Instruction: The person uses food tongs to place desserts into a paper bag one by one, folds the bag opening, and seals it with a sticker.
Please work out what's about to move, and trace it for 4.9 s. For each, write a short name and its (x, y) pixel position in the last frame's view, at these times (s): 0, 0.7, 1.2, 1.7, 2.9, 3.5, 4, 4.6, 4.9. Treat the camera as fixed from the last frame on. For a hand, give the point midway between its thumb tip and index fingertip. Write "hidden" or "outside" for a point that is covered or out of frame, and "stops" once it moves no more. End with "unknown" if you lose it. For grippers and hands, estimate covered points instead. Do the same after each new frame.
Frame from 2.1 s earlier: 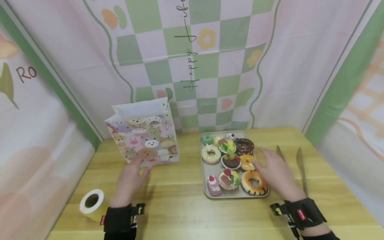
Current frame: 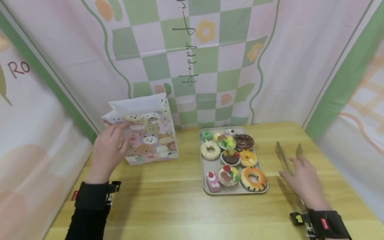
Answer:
paper bag with cartoon animal print: (143, 131) (143, 131) (144, 130) (146, 130) (146, 130) (146, 138) (145, 146) (142, 156) (139, 161)
metal food tongs: (295, 177) (295, 177) (295, 177) (294, 175) (295, 174) (293, 171) (289, 165) (284, 160) (279, 160)
left hand: (136, 131) (122, 118) (123, 112) (134, 116) (138, 122) (131, 129) (123, 134) (116, 141) (113, 144)
right hand: (294, 164) (298, 166) (299, 167) (302, 166) (304, 173) (304, 171) (298, 166) (294, 165) (289, 164)

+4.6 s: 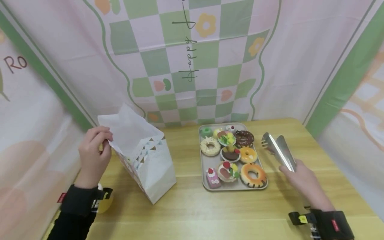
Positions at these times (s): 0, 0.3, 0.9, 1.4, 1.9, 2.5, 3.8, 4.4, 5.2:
paper bag with cartoon animal print: (142, 153) (139, 158) (136, 166) (150, 165) (158, 166) (161, 165) (160, 165) (161, 164) (163, 164)
metal food tongs: (285, 157) (280, 157) (271, 153) (263, 160) (271, 171) (277, 174) (276, 174) (274, 174) (281, 160)
large orange donut with chocolate stripes: (254, 175) (254, 175) (254, 175) (254, 175) (254, 175) (254, 175) (252, 175) (252, 175) (254, 162)
left hand: (115, 138) (112, 141) (113, 136) (134, 134) (144, 135) (147, 135) (150, 135) stops
right hand: (294, 162) (290, 161) (282, 157) (276, 168) (286, 180) (292, 180) (287, 180) (286, 181) (293, 169)

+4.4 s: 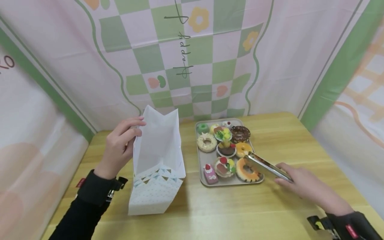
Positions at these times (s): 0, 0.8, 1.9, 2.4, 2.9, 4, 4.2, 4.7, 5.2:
paper bag with cartoon animal print: (157, 163) (159, 162) (164, 163) (165, 164) (164, 165) (168, 166) stops
metal food tongs: (270, 168) (277, 154) (249, 120) (228, 113) (213, 113) (196, 124) (195, 127) (188, 136) (183, 142)
large orange donut with chocolate stripes: (249, 170) (251, 158) (218, 133) (200, 129) (187, 131) (177, 143) (178, 147) (176, 155) (174, 159)
left hand: (146, 133) (146, 132) (152, 132) (156, 132) (157, 132) (160, 131) stops
right hand: (282, 175) (289, 163) (260, 127) (243, 119) (229, 117) (212, 128) (210, 132) (207, 140) (204, 144)

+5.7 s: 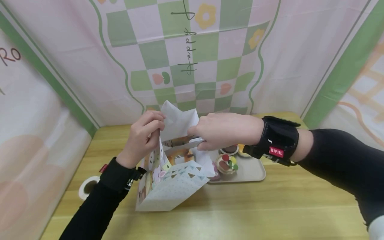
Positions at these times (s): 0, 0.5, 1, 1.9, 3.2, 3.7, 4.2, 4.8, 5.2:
metal food tongs: (186, 143) (185, 146) (188, 146) (200, 127) (248, 142) (252, 160) (252, 168) (248, 168) (246, 169)
left hand: (168, 127) (169, 126) (166, 126) (158, 125) (153, 129) (154, 129) (155, 132) (158, 137) (161, 155)
right hand: (207, 143) (206, 146) (209, 145) (216, 129) (264, 148) (265, 166) (268, 174) (265, 175) (262, 175)

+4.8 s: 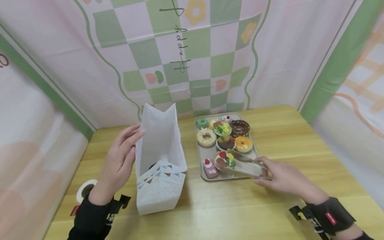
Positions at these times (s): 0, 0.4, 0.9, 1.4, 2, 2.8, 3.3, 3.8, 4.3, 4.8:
metal food tongs: (245, 166) (243, 167) (242, 168) (247, 167) (254, 166) (254, 133) (245, 121) (222, 115) (198, 119) (191, 126)
cream fruit tart with strawberry and green leaves: (224, 161) (225, 161) (225, 160) (228, 158) (232, 156) (227, 125) (212, 115) (188, 111) (165, 119) (163, 127)
left hand: (149, 138) (150, 157) (155, 163) (151, 169) (148, 168) (151, 171) (155, 172) (158, 174) stops
right hand: (262, 172) (259, 172) (257, 173) (261, 172) (266, 171) (268, 138) (259, 125) (238, 118) (213, 119) (209, 126)

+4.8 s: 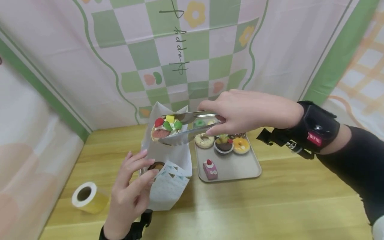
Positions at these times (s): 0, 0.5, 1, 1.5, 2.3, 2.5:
metal food tongs: (193, 127) (184, 132) (179, 136) (177, 142) (179, 149) (179, 147)
cream fruit tart with strawberry and green leaves: (166, 128) (161, 135) (160, 140) (160, 147) (159, 160) (159, 160)
right hand: (210, 127) (205, 130) (198, 134) (196, 139) (199, 145) (200, 144)

